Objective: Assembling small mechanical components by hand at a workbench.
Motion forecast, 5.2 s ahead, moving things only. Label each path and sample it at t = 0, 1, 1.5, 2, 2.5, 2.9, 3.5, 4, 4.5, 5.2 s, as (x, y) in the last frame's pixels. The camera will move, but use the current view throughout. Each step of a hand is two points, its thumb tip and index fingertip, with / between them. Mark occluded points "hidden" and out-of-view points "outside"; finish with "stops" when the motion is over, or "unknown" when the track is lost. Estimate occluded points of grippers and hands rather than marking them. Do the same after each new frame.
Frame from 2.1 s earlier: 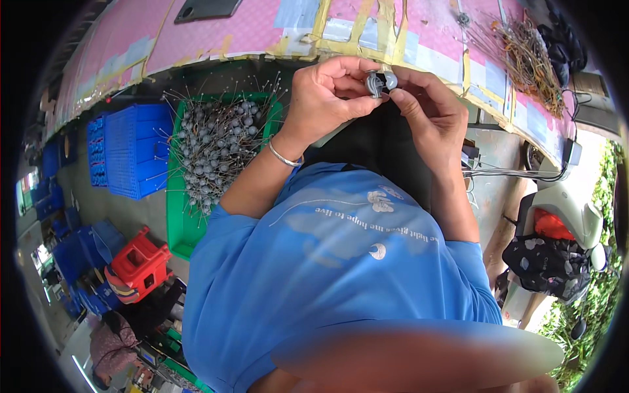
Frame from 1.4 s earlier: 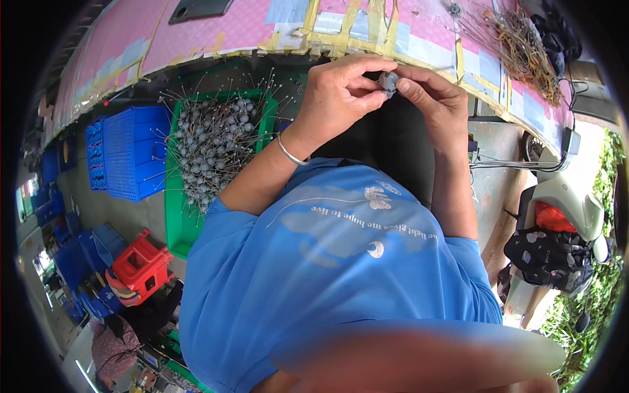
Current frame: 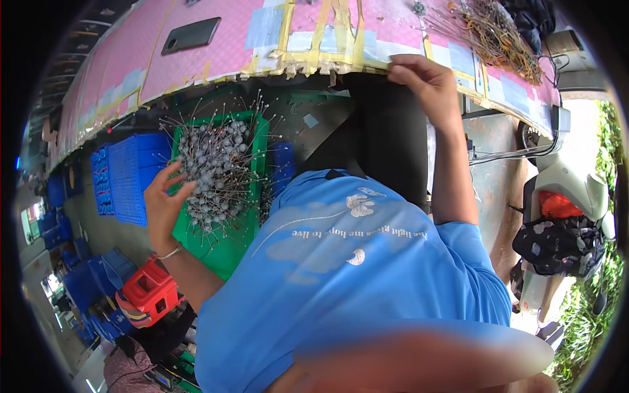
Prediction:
grey plastic half-shell: (418, 8) (377, 15) (357, 20) (352, 90) (355, 73) (364, 84) (374, 105) (363, 93) (339, 82) (335, 80)
thin bent metal wire: hidden (510, 58) (462, 69) (377, 36) (384, 84) (378, 85) (372, 146) (368, 137) (336, 126) (344, 128)
left hand: (190, 176)/(184, 162) (404, 21)/(406, 21) (369, 33)/(368, 18) (357, 94)/(359, 77) (353, 79)/(359, 58) (362, 85)/(368, 70) (364, 94)/(376, 91) (357, 93)/(363, 79) (342, 94)/(344, 69) (334, 91)/(335, 67)
right hand: (400, 69)/(395, 61) (512, 63)/(514, 58) (456, 82)/(451, 80) (373, 62)/(371, 63) (380, 103)/(378, 100) (380, 106)/(377, 101) (380, 77)/(369, 76) (369, 70)/(359, 72) (371, 4)/outside outside

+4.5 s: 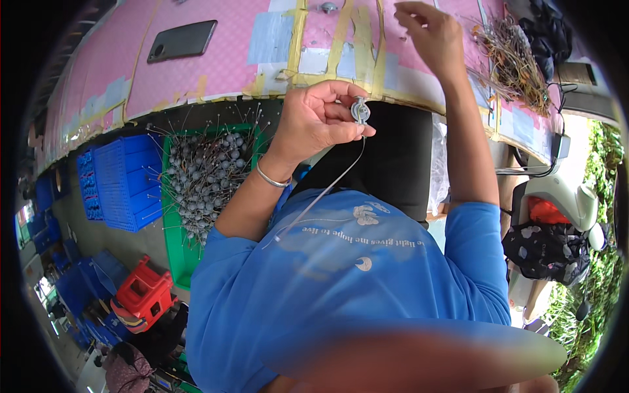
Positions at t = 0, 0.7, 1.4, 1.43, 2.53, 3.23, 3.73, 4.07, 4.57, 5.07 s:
grey plastic half-shell: (360, 111) (354, 108) (362, 120) (363, 119) (374, 114) (364, 150) (209, 165) hidden hidden hidden
thin bent metal wire: (354, 163) (362, 163) (394, 175) (396, 172) hidden (365, 198) hidden hidden hidden hidden
grey domed plastic cap: hidden (416, 10) (372, 119) (372, 118) (379, 110) (369, 148) (212, 163) hidden hidden hidden
left hand: (364, 128)/(367, 97) (355, 123)/(356, 93) (364, 135)/(362, 104) (363, 134)/(362, 106) (377, 127)/(369, 105) (359, 158)/(359, 143) (213, 177)/(206, 165) (224, 120)/(209, 98) outside outside
right hand: (400, 19)/(399, 11) (420, 12)/(418, 3) (382, 130)/(379, 114) (383, 131)/(379, 114) (396, 108)/(383, 98) (380, 147)/(374, 136) (382, 111)/(377, 97) (457, 75)/(469, 74) (454, 70)/(453, 63) (451, 72)/(451, 64)

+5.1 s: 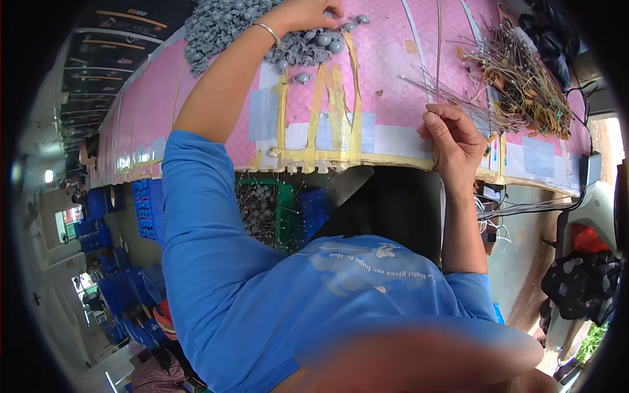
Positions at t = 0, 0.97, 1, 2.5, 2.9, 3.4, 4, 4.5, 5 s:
thin bent metal wire: (437, 79) (447, 134) (450, 136) (377, 202) (382, 244) (386, 236) (390, 220) (366, 221) (378, 224)
grey plastic half-shell: hidden (370, 31) (372, 32) (346, 174) (364, 210) (367, 194) (354, 192) (342, 196) (352, 194)
left hand: (335, 22)/(334, 17) (362, 26)/(362, 24) (364, 27)/(364, 24) (337, 172)/(351, 159) (358, 201)/(371, 193) (357, 197)/(368, 181) (355, 208)/(359, 180) (344, 211)/(345, 183) (354, 209)/(353, 180)
right hand: (429, 117)/(430, 107) (411, 170)/(410, 162) (414, 171)/(413, 162) (368, 204)/(367, 195) (365, 188)/(356, 181) (381, 166)/(375, 168) (371, 51)/(376, 46) (389, 81)/(387, 71) (392, 112)/(401, 108)

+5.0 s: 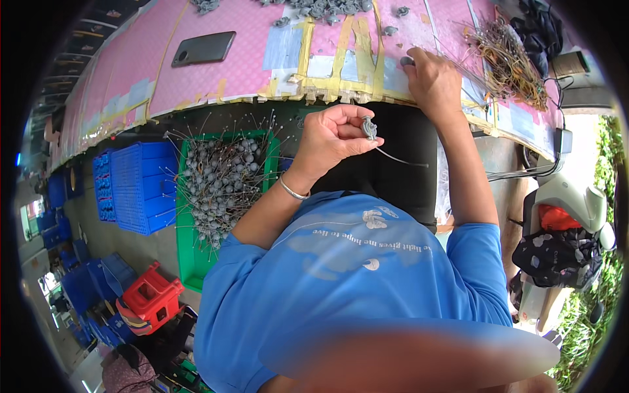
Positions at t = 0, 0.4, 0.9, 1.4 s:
thin bent metal wire: (395, 159) (394, 137) hidden hidden
grey plastic half-shell: (370, 129) (366, 114) (367, 124) (386, 122)
grey domed plastic cap: (407, 62) (384, 93) (374, 121) (391, 121)
left hand: (372, 144)/(371, 116) (373, 130)/(368, 99) (369, 132)/(373, 106) (383, 133)/(391, 101)
right hand: (405, 64)/(413, 63) (392, 102)/(389, 88) (381, 129)/(377, 115) (402, 118)/(388, 104)

